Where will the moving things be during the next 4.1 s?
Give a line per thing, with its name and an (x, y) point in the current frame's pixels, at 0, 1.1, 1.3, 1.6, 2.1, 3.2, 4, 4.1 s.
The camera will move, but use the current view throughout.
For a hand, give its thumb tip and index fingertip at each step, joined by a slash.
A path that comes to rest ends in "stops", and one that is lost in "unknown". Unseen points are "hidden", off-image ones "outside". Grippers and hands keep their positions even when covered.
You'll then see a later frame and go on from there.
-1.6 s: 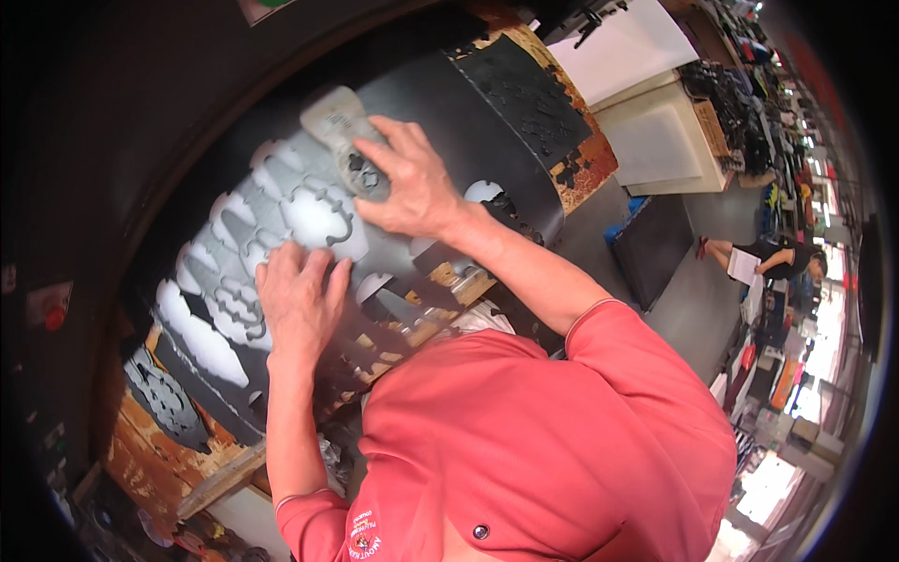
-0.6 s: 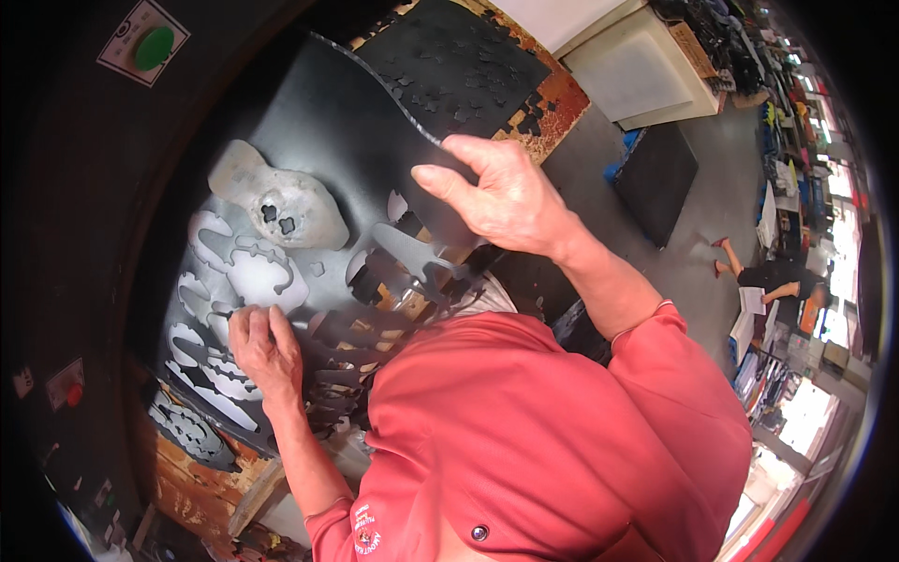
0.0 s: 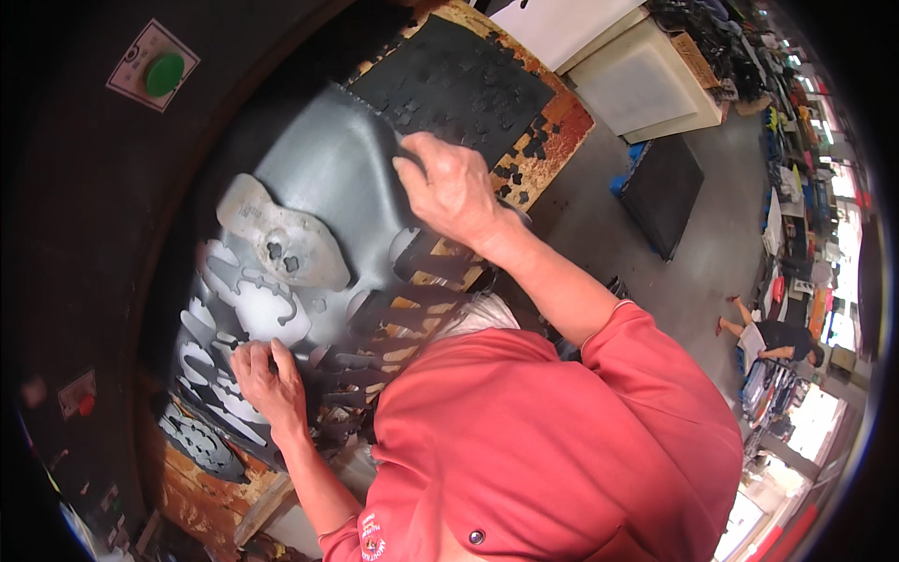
sole-shaped metal cutting die: (281, 236) (281, 236) (281, 236) hidden hidden (268, 220) (300, 183) (303, 180)
large black rubber sheet with cutouts: (320, 288) (317, 315) (326, 320) (342, 322) (356, 332) (299, 301) stops
black cut rubber sole piece: hidden hidden hidden hidden hidden hidden (309, 190) (325, 208)
worn wooden sliding press table: (344, 302) (337, 329) (344, 329) (357, 322) (358, 321) (336, 305) stops
left hand: (273, 344)/(269, 351) (350, 360)/(340, 363) (352, 355)/(338, 362) (339, 353)/(332, 360) (335, 350)/(330, 355) (319, 296)/(285, 280) (342, 232)/(335, 219) (319, 243)/(319, 230)
right hand: (404, 162)/(410, 146) (379, 184)/(380, 165) (367, 173)/(373, 166) (315, 196)/(327, 190) (392, 244)/(400, 242) (303, 268)/(274, 213) (309, 195)/(299, 166) (314, 192)/(303, 165)

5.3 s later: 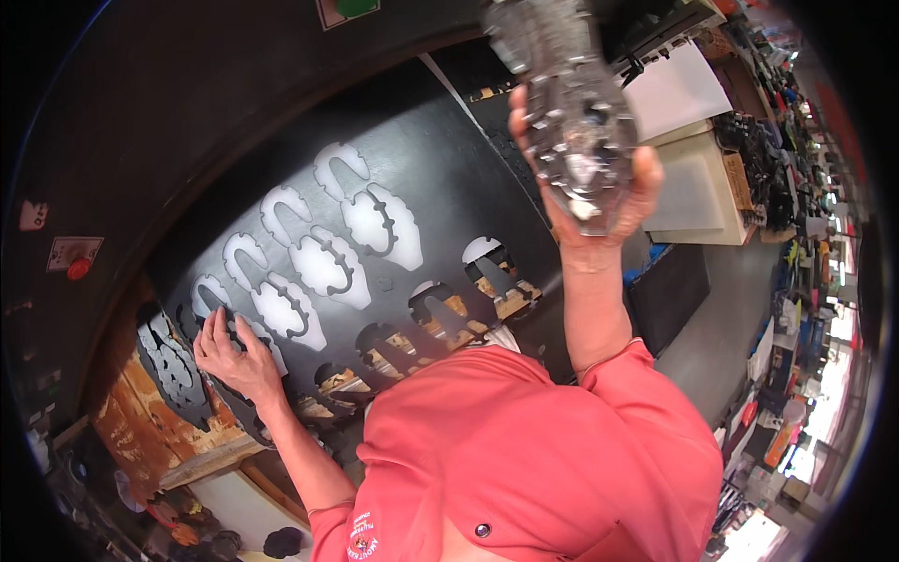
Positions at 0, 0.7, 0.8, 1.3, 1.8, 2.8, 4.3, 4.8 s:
sole-shaped metal cutting die: (573, 105) (454, 136) (422, 143) (418, 155) (421, 167) hidden (432, 177) (412, 140)
large black rubber sheet with cutouts: (362, 260) (359, 260) (360, 260) (358, 262) (359, 275) (384, 293) (349, 258) (349, 258)
worn wooden sliding press table: (368, 288) (368, 288) (368, 288) (368, 288) (369, 290) (378, 286) (355, 273) (357, 283)
left hand: (231, 323)/(217, 312) (229, 326)/(224, 316) (230, 326)/(224, 317) (239, 345)/(234, 336) (353, 355)/(348, 357) (338, 343)/(336, 350) (348, 355)/(345, 360) (399, 247)/(394, 220)
right hand: (641, 152)/(555, 74) (449, 177)/(466, 131) (427, 196)/(436, 144) (430, 206)/(437, 154) (423, 199)/(433, 148) (470, 225)/(483, 229) (461, 236)/(471, 231) (421, 195)/(420, 136)

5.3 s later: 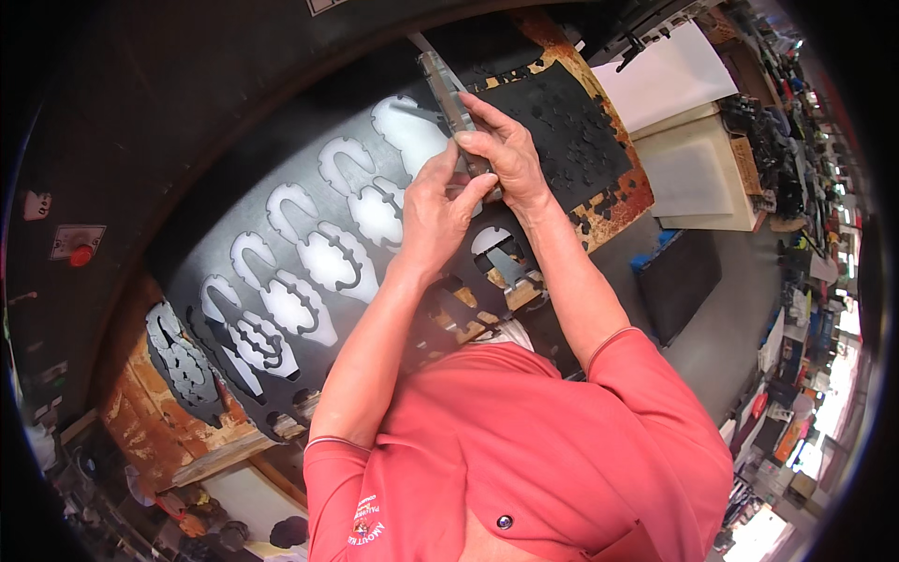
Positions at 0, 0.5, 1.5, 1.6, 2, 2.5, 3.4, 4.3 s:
sole-shaped metal cutting die: (455, 119) (461, 122) (475, 117) (476, 116) (477, 115) (458, 118) (428, 125) (404, 153)
large black rubber sheet with cutouts: (358, 246) (358, 246) (358, 246) (358, 246) (358, 246) (358, 246) (359, 217) (338, 234)
black cut rubber sole piece: (438, 124) (442, 131) (197, 309) (178, 339) (181, 345) (183, 370) stops
left hand: (486, 177)/(463, 143) (468, 173)/(469, 151) (200, 339)/(209, 332) (190, 363)/(200, 357) (188, 374)/(190, 377) (278, 226)/(296, 212) (347, 226)/(348, 249) (209, 295)/(189, 306)
right hand: (461, 138)/(455, 103) (464, 133)/(460, 99) (484, 129)/(478, 91) (485, 127)/(479, 90) (483, 128)/(479, 89) (460, 142)/(463, 99) (424, 187)/(427, 123) (410, 211)/(407, 152)

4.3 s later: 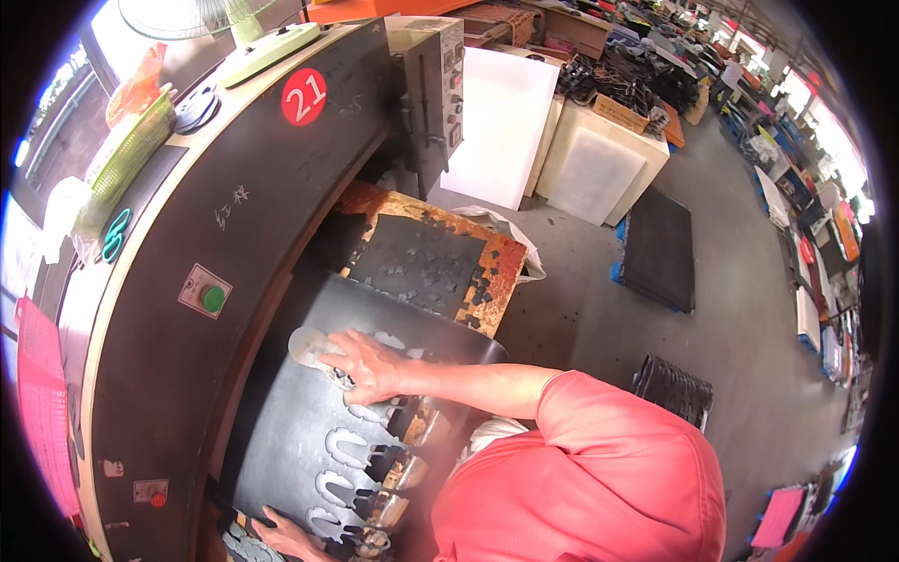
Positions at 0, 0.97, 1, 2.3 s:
sole-shaped metal cutting die: (323, 357) (359, 343) (359, 342) (265, 484)
large black rubber sheet with cutouts: (337, 429) (339, 432) (338, 434) (313, 455)
left hand: (261, 506)/(251, 519) (292, 504)/(272, 510) (293, 504)/(272, 510) (293, 513)/(265, 505)
right hand: (352, 392)/(324, 356) (398, 370)/(360, 342) (399, 369)/(361, 342) (308, 497)/(261, 484)

